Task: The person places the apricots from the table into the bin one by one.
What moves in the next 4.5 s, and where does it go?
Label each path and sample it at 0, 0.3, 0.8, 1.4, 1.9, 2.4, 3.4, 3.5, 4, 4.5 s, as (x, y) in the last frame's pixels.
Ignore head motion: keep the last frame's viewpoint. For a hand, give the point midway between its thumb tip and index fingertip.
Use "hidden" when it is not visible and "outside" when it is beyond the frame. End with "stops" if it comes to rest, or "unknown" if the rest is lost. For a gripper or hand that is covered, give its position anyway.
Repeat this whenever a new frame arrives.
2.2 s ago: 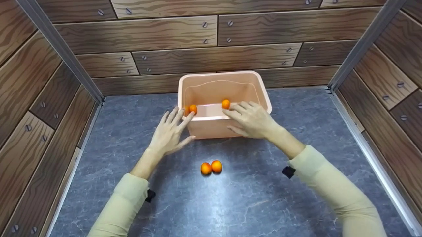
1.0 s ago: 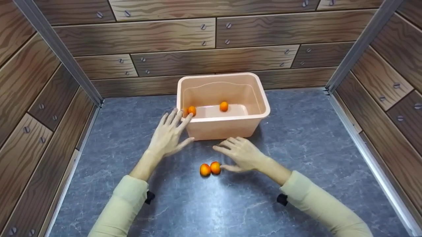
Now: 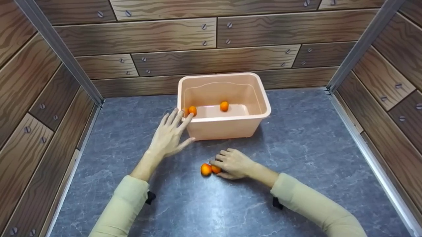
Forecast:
small orange apricot: (216, 169) (217, 168) (219, 161) (222, 151) (226, 139) (231, 125) (237, 107) (239, 105) stops
right hand: (220, 171) (221, 170) (222, 163) (226, 153) (229, 141) (234, 129) (239, 111) (240, 109) (242, 107) (241, 106)

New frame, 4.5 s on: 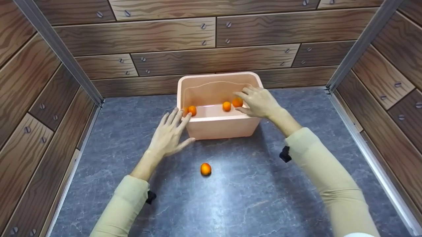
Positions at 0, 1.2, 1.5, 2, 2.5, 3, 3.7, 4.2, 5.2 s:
small orange apricot: (206, 169) (206, 169) (206, 169) (206, 169) (206, 169) (206, 169) (205, 171) (208, 167) (216, 149)
right hand: (240, 105) (229, 132) (224, 142) (219, 155) (214, 165) (210, 169) (209, 173) (212, 169) (219, 152)

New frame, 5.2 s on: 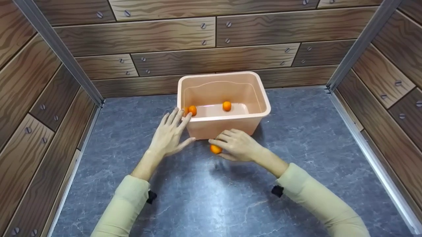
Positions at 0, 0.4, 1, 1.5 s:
small orange apricot: (216, 148) (218, 139) (222, 122) (227, 110)
right hand: (220, 151) (222, 142) (225, 126) (229, 113)

